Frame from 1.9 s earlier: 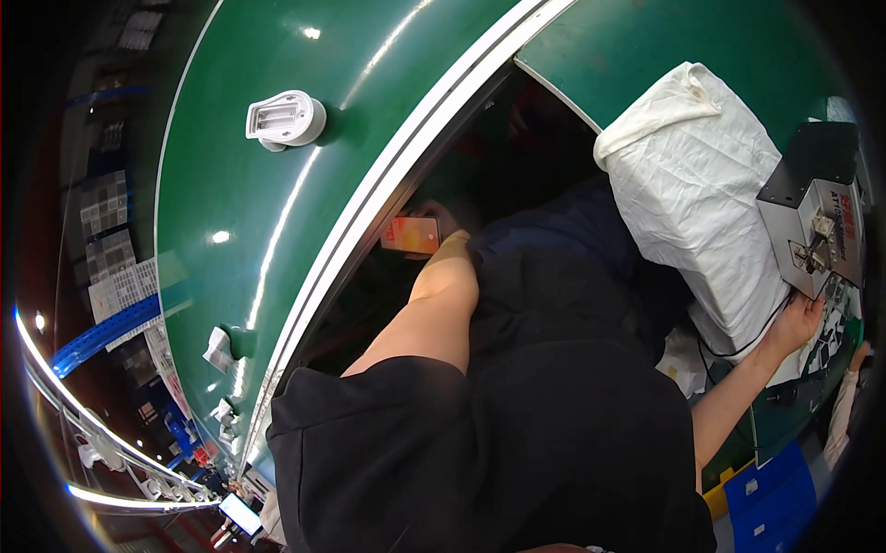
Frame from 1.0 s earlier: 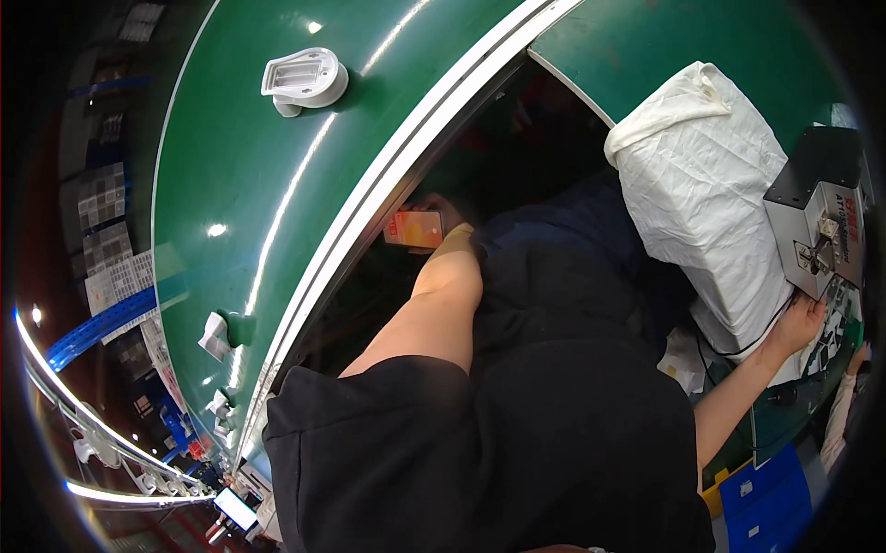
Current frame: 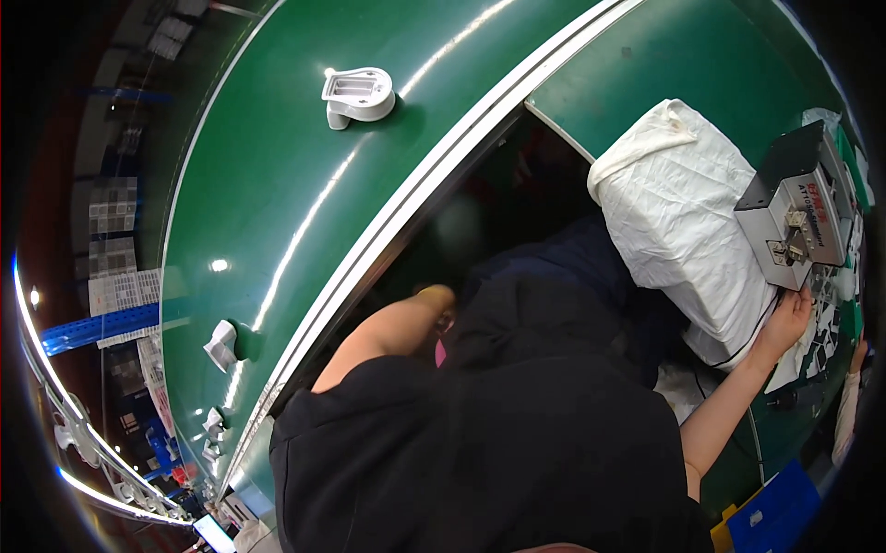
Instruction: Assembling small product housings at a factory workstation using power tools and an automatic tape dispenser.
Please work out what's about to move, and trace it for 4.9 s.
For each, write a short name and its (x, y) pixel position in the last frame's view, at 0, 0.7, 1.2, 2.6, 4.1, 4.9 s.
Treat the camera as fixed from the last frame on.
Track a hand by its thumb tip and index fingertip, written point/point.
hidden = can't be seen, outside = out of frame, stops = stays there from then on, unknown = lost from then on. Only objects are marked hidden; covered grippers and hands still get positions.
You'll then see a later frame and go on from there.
smartphone with pink case: (440, 351) (443, 310) (436, 314) (464, 304) hidden hidden
white plastic housing: (357, 95) (357, 95) (357, 95) (419, 32) (769, 319) (772, 304)
white battery cover: hidden hidden hidden hidden (815, 352) (712, 306)
left hand: (447, 325)/(436, 325) (481, 301)/(491, 271) (479, 293)/(481, 282) (426, 52)/outside (678, 316)/(733, 244) (674, 319)/(729, 229)
right hand: (795, 292)/(800, 283) (790, 277)/(793, 269) (791, 273)/(791, 267) (788, 275)/(789, 269) (812, 355)/(832, 345) (720, 303)/(736, 280)

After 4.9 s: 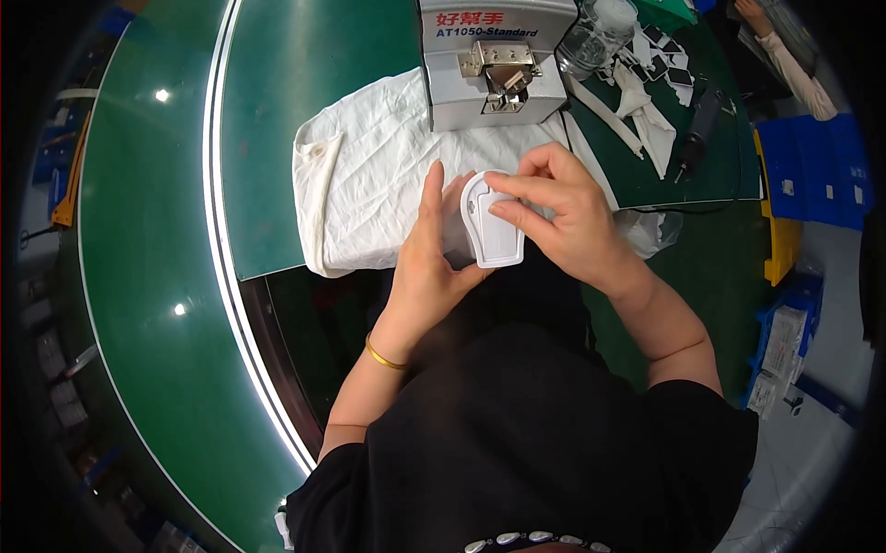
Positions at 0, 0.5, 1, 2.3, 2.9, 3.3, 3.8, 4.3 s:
white plastic housing: (491, 220) (508, 243) (523, 238) (506, 212) stops
white battery cover: (498, 228) (510, 258) (526, 251) (509, 220) (516, 220) stops
dark electric screwdriver: (699, 129) (699, 129) (699, 129) (691, 4) outside (727, 103) (707, 120) (690, 116)
left hand: (494, 262)/(436, 161) (514, 283)/(455, 183) (529, 277)/(478, 175) (510, 253)/(520, 201) (519, 255)/(525, 200) stops
right hand: (504, 213)/(492, 181) (519, 241)/(509, 184) (535, 231)/(523, 181) (671, 11)/outside outside (605, 87)/outside (552, 130)/(582, 61) (541, 124)/(578, 42)

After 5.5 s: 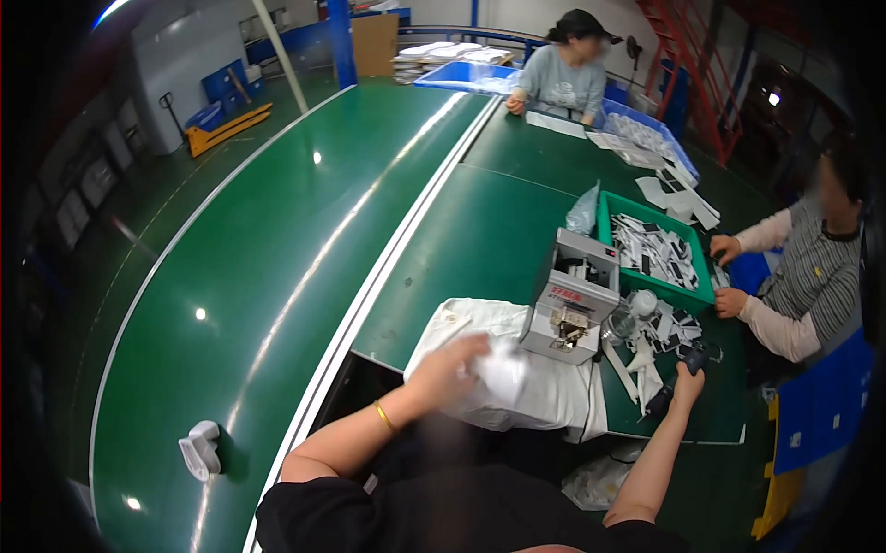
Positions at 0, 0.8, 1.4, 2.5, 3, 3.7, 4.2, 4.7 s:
white plastic housing: (500, 371) (375, 213) stops
white plastic housing: (201, 451) (201, 451) (266, 379) (555, 390) (542, 394) (543, 407) (542, 401) (540, 399)
white battery cover: hidden hidden hidden hidden (683, 320) (544, 416) (536, 418) (535, 405)
dark electric screwdriver: (681, 373) (697, 362) (687, 357) stops
left hand: (468, 371)/(483, 346) (336, 305)/(304, 283) (245, 377)/(237, 359) (536, 424)/(531, 352) (531, 438)/(531, 349) (532, 447)/(542, 361) (530, 411)/(530, 353) (528, 441)/(529, 364)
right hand: (681, 364)/(689, 363) (693, 358)/(707, 352) (686, 358)/(702, 355) (659, 330)/(664, 332) (688, 328)/(687, 319) (551, 412)/(557, 390) (544, 409)/(559, 369) (568, 389)/(573, 369)

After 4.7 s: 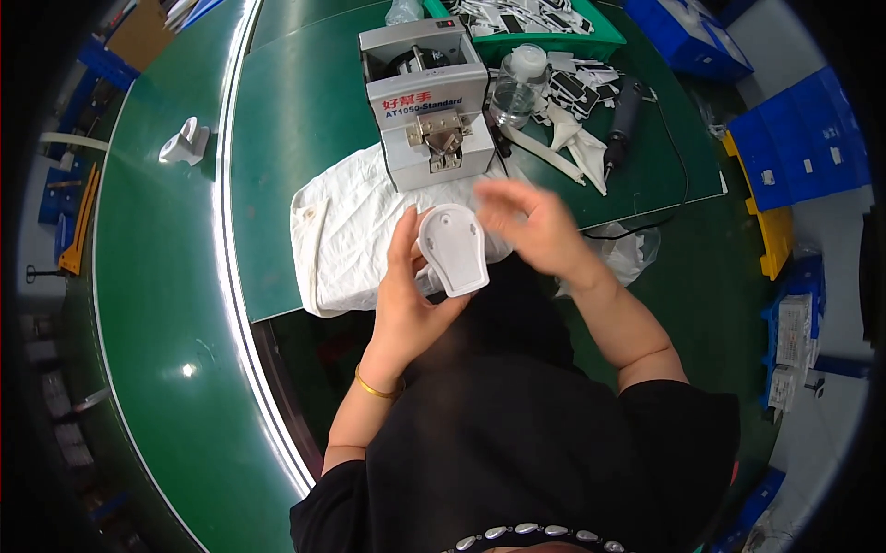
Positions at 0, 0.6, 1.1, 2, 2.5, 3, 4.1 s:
white plastic housing: (453, 249) (436, 258) (445, 256) (448, 255) (448, 257) (440, 256) (449, 257)
small white wiping cloth: (580, 144) (518, 177) (494, 268) (495, 246) (489, 248) (482, 214) (539, 162)
left hand: (477, 298)/(415, 212) (459, 292)/(393, 228) (459, 290)/(408, 229) (458, 290)/(409, 227) (460, 291)/(405, 230) (457, 290)/(402, 229) (459, 291)/(416, 226)
right hand: (488, 210)/(482, 182) (544, 186)/(522, 169) (487, 287)/(477, 274) (469, 268)/(467, 257) (456, 244)/(461, 233) (439, 218)/(440, 214) (600, 116)/(625, 116)

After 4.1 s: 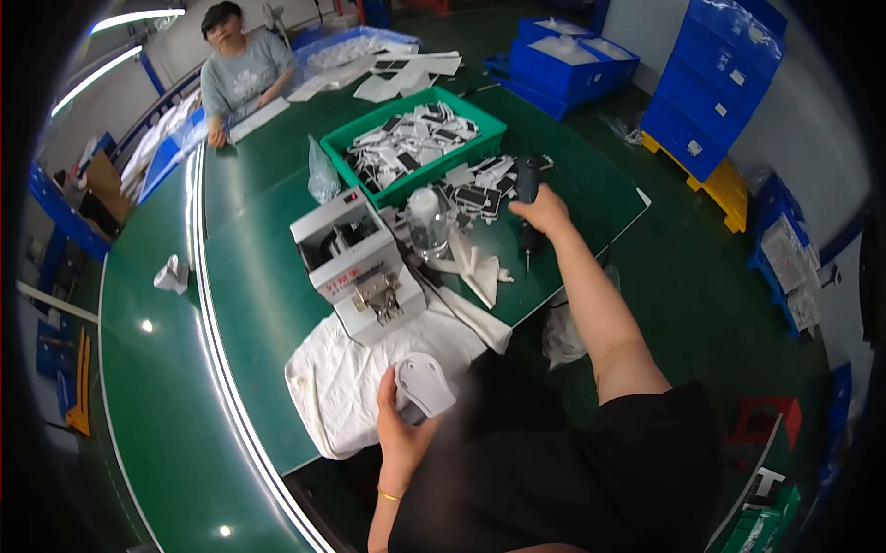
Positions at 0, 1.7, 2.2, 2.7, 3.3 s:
dark electric screwdriver: (527, 198) (336, 243) (436, 290) (429, 301) (423, 297)
left hand: (442, 408)/(387, 370) (455, 404)/(445, 371) (457, 402)/(440, 371) unknown
right hand: (511, 205)/(533, 192) (326, 282)/(310, 216) (385, 332)/(373, 283) (378, 349)/(368, 311) (376, 346)/(370, 309)

